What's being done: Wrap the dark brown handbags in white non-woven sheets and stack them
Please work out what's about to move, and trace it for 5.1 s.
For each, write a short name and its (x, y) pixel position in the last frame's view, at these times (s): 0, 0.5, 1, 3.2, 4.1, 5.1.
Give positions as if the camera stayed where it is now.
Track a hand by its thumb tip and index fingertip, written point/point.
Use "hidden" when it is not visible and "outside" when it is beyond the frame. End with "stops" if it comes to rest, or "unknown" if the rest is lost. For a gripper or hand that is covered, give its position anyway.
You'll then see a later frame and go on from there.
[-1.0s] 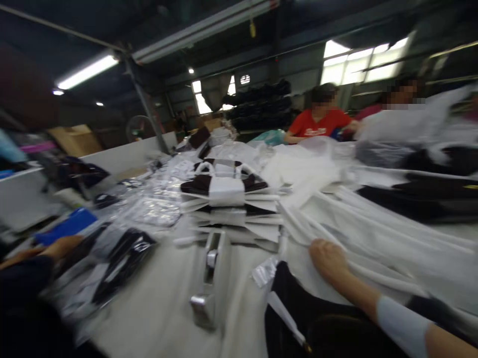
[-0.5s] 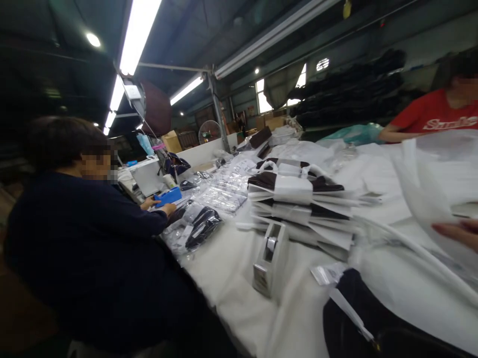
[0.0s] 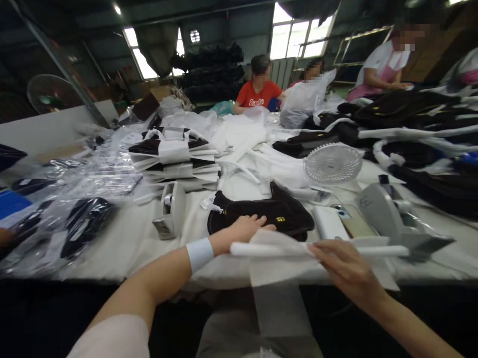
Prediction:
dark brown handbag: (239, 206) (266, 219) (261, 219) (255, 208) (253, 206) (273, 207)
white non-woven sheet: (280, 303) (280, 303) (280, 303) (243, 175) (247, 178) (253, 188)
white-wrapped strap: (314, 249) (264, 244) (269, 243) hidden hidden hidden
right hand: (318, 249)/(302, 243) (263, 244)/(261, 246) (267, 247)/(265, 251) (247, 176)/(247, 179) (245, 198)/(250, 203) (253, 199)/(249, 201)

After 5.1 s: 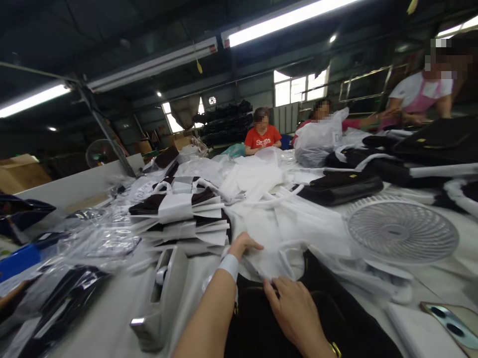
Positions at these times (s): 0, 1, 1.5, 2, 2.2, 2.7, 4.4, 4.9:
dark brown handbag: (306, 323) (290, 324) (290, 335) (291, 333) (291, 336) (290, 335) hidden hidden
white non-woven sheet: (270, 261) (277, 312) (273, 341) (275, 325) (263, 256) (267, 239) hidden hidden
left hand: (261, 241)/(257, 244) (302, 354)/(293, 307) outside/(292, 336) outside/(297, 328) outside/(289, 328) outside/(299, 344) unknown
right hand: (272, 285)/(267, 285) (280, 289)/(275, 295) unknown

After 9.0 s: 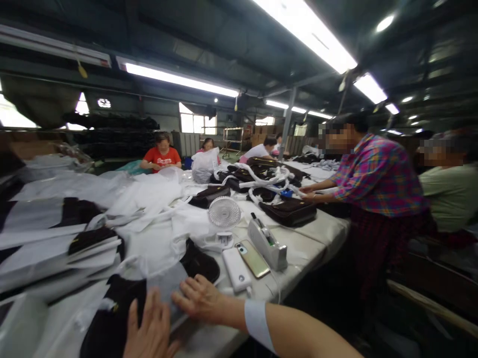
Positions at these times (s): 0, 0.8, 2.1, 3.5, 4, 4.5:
dark brown handbag: (153, 298) (167, 289) (167, 296) (161, 312) (160, 314) (171, 300)
white non-woven sheet: (166, 290) (172, 343) (165, 297) (178, 304) (176, 305) (176, 297)
left hand: (164, 317)/(172, 296) (165, 321)/(171, 299) (149, 302)/(147, 316) (191, 332)/(180, 293) (190, 331)/(179, 293) (195, 328)/(182, 285)

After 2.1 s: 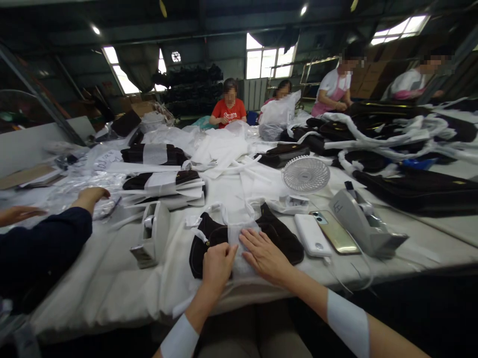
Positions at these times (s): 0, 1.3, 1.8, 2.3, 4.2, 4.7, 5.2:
dark brown handbag: (245, 245) (239, 253) (239, 255) (248, 249) (240, 251) (239, 252) (244, 247)
white non-woven sheet: (243, 245) (253, 253) (251, 254) (253, 248) (252, 252) (252, 251) (251, 247)
left hand: (232, 244)/(230, 252) (264, 279)/(254, 245) (263, 278)/(253, 245) (273, 281)/(258, 241) (265, 277)/(262, 249) (264, 276)/(262, 250) (272, 281)/(261, 246)
right hand: (244, 252)/(238, 238) (389, 225)/(396, 232) (401, 247)/(405, 255) (319, 229)/(319, 232) unknown

